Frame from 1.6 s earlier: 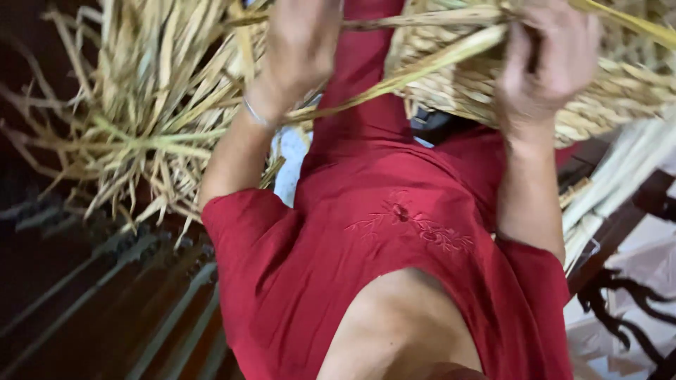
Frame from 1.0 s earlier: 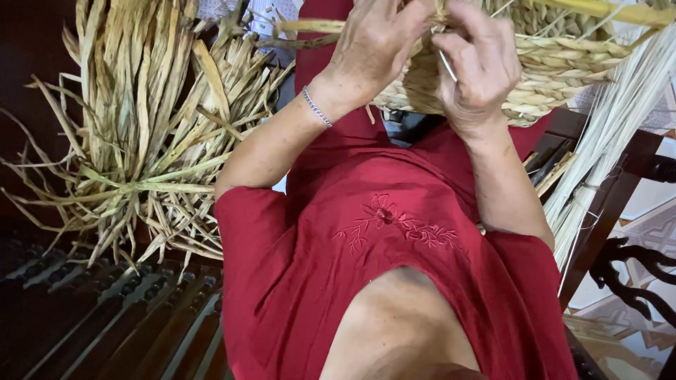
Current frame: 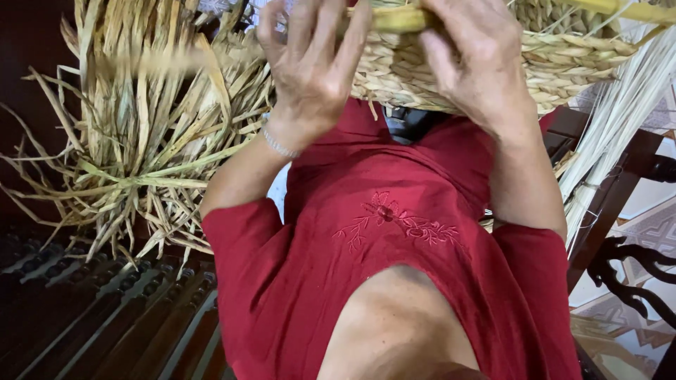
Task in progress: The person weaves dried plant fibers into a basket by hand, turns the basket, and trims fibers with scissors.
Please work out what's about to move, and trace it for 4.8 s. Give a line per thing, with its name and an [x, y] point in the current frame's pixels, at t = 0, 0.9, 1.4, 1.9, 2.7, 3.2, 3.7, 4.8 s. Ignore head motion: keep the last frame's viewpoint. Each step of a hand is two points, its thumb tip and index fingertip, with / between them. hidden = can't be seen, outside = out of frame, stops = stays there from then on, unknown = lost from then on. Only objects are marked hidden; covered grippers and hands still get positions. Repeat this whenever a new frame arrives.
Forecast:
woven fiber basket: [507, 55] [516, 53] [513, 54] [512, 53] [498, 53] [510, 43] [519, 46] [508, 44]
pale green dried fiber strand: [380, 19] outside [375, 13] [323, 19] [309, 23] [281, 39] [291, 37] [347, 51]
tan dried fiber strand: [211, 58] [319, 66] [364, 77] [386, 40] [305, 46] [390, 79] [389, 62] [428, 15]
left hand: [355, 39]/outside [401, 61]/[408, 42] [363, 21]/[360, 5] [384, 54]/[365, 45] [253, 49]/[253, 41] [393, 49]/[402, 30] [408, 55]/[417, 6] unknown
right hand: [443, 29]/[429, 4] [442, 11]/[444, 1] [444, 8]/[441, 7] [441, 11]/outside [396, 41]/[388, 18] [419, 52]/[421, 45] [433, 55]/[424, 45] [431, 38]/[447, 38]

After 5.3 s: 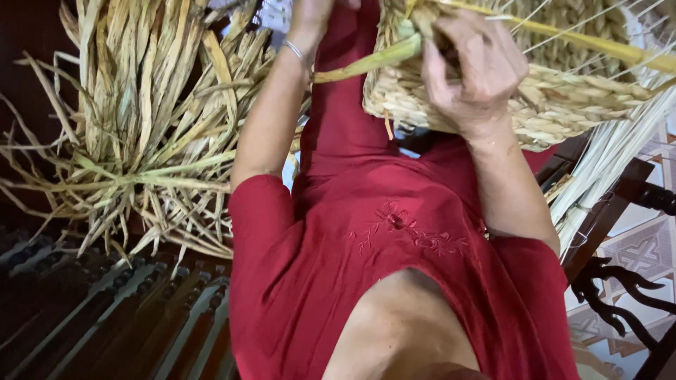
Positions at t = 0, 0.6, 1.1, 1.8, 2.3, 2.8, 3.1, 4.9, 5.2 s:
woven fiber basket: [518, 69] [519, 64] [507, 64] [504, 71] [505, 74] [509, 72] [508, 74] [507, 71] [513, 69]
pale green dried fiber strand: [354, 69] [353, 70] [349, 71] [363, 66] [359, 39] [383, 70] [383, 68] [374, 65] [372, 70]
tan dried fiber strand: [425, 19] [420, 3] hidden hidden hidden hidden hidden hidden hidden
right hand: [439, 34]/[450, 18] [448, 29]/[446, 20] [434, 37]/[413, 20] [420, 29]/[413, 26] [413, 41]/[413, 32] [423, 40]/[419, 32] [419, 36]/[418, 29] [423, 33]/[420, 29] [444, 7]/outside

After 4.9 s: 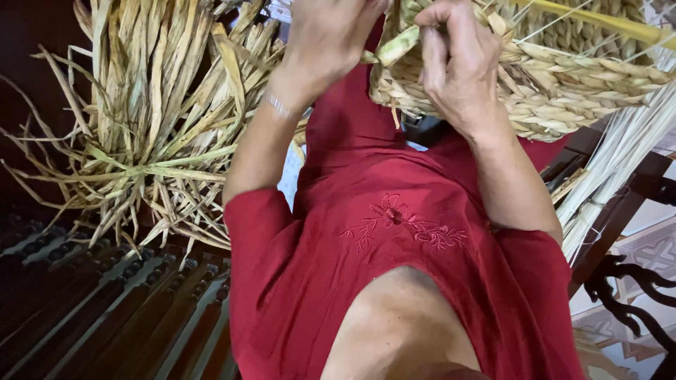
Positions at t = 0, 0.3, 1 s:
right hand: [430, 24]/[427, 19] outside outside

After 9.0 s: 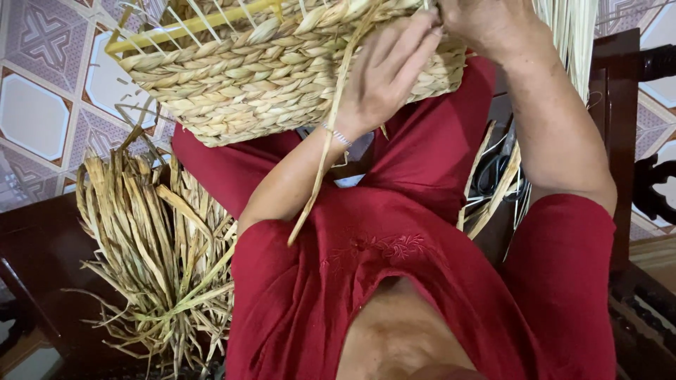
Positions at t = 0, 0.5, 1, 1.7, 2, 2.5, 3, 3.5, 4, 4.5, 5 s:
woven fiber basket: [290, 65] [285, 64] [281, 63] [282, 47] [279, 49] [287, 64] [291, 71] stops
black-handled scissors: [492, 169] [492, 169] [492, 169] [492, 169] [527, 133] [530, 153] [376, 186] [322, 195] [318, 183] [338, 168] [488, 149]
tan dried fiber strand: hidden [356, 70] [337, 81] stops
left hand: [410, 52]/[429, 24] [316, 59]/[321, 42] [290, 32]/[300, 15] [266, 28]/[273, 11] [275, 28]/[277, 15] [313, 42]/[313, 41] [322, 57]/[319, 54] [327, 69]/[318, 67] [323, 70]/[312, 69] [316, 73]/[307, 73] [293, 57]/[285, 57]

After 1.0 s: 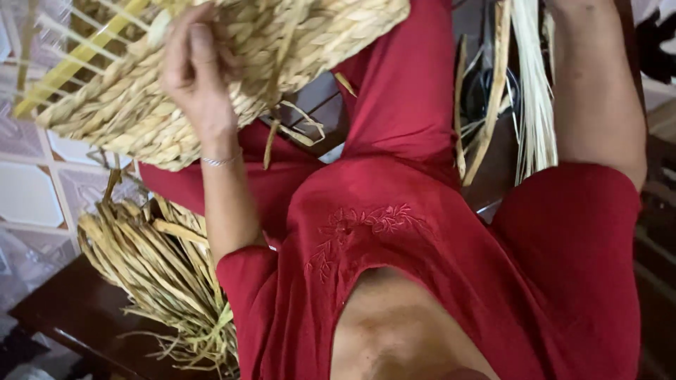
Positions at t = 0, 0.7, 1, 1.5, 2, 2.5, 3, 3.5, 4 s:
woven fiber basket: [201, 69] [201, 49] [199, 53] [210, 66] [212, 75] stops
black-handled scissors: [488, 82] [488, 82] [497, 61] [481, 91] [224, 213] [116, 263] [122, 240] [177, 205] [441, 97]
left hand: [203, 31]/[207, 7] [179, 34]/[181, 12] [190, 30]/[188, 15] [235, 32]/[236, 31] [247, 46]/[242, 44] [256, 58]/[242, 60] [253, 60]/[241, 62] [250, 65]/[240, 68] [222, 55]/[213, 58]

